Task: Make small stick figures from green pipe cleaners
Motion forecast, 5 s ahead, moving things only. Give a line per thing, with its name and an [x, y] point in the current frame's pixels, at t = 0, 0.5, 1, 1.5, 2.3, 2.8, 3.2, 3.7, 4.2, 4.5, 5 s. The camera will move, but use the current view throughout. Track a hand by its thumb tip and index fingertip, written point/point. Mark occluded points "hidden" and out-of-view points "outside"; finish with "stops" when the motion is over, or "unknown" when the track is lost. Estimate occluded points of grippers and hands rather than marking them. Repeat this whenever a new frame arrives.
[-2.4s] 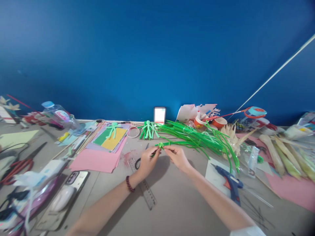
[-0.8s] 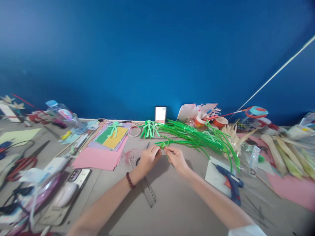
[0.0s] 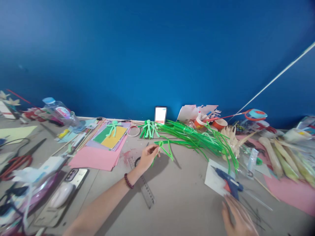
left hand: [161, 148]/[161, 150] [160, 147]/[159, 149] [159, 147]/[160, 149] [155, 147]/[158, 148] [155, 148]/[155, 149] [154, 146]/[154, 148] [153, 146]/[155, 146] [154, 144]/[153, 151] [155, 145]/[157, 147] [156, 145]/[158, 146] [158, 146]/[159, 147]
right hand: [227, 207]/[227, 195] [229, 209]/[243, 196] [218, 189]/[219, 181] [162, 145]/[160, 140] [160, 143]/[156, 139] [160, 143]/[157, 138] [157, 143]/[157, 145] [157, 143]/[155, 144] [157, 144]/[158, 145] [158, 143]/[160, 142] [159, 141]/[161, 142]

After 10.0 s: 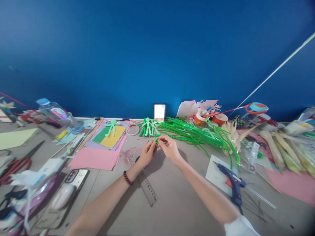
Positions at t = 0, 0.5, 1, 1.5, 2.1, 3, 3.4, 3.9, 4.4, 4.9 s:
green pipe cleaner figure with a long strand: [157, 140] [156, 144] [160, 146] [161, 147] [160, 146] [158, 143] [158, 144] [158, 144] [157, 145] [156, 142]
left hand: [155, 143]/[156, 149] [153, 146]/[154, 151] [155, 147]/[159, 146] [156, 148]/[159, 148] [156, 147]/[158, 146] [155, 146]/[156, 148] [156, 146]/[157, 146] [156, 147]/[156, 149] [155, 146]/[157, 148] [153, 145]/[154, 141]
right hand: [158, 141]/[157, 140] [157, 142]/[158, 146] [162, 147]/[163, 149] [163, 146]/[163, 148] [163, 143]/[165, 147] [161, 142]/[162, 142] [160, 143]/[158, 144] stops

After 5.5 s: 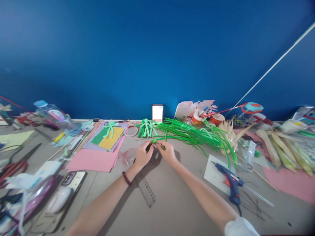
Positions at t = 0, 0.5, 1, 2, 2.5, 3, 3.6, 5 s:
green pipe cleaner figure with a long strand: [154, 142] [149, 139] [140, 133] [144, 133] [153, 142] [157, 145] stops
left hand: [154, 145]/[155, 145] [150, 139]/[148, 144] [140, 132]/[137, 137] [142, 134]/[139, 139] [155, 144]/[154, 147] [158, 146]/[156, 149] [158, 147]/[158, 152] [157, 147]/[157, 153]
right hand: [157, 144]/[155, 145] [159, 144]/[155, 141] [175, 131]/[170, 127] [179, 144]/[177, 140] [189, 121]/[184, 122] [185, 124]/[185, 123] [159, 145]/[155, 145] [158, 145]/[158, 148]

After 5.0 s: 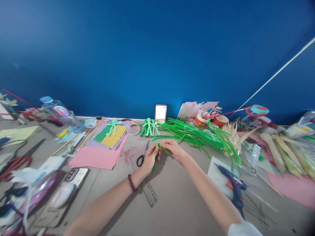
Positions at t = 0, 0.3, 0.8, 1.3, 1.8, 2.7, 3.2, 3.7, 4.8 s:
right hand: [161, 145]/[161, 147] [161, 146]/[161, 147] [160, 142]/[159, 146] [161, 144]/[159, 144] [162, 141]/[160, 141] [161, 142]/[159, 140] [160, 141]/[160, 143] stops

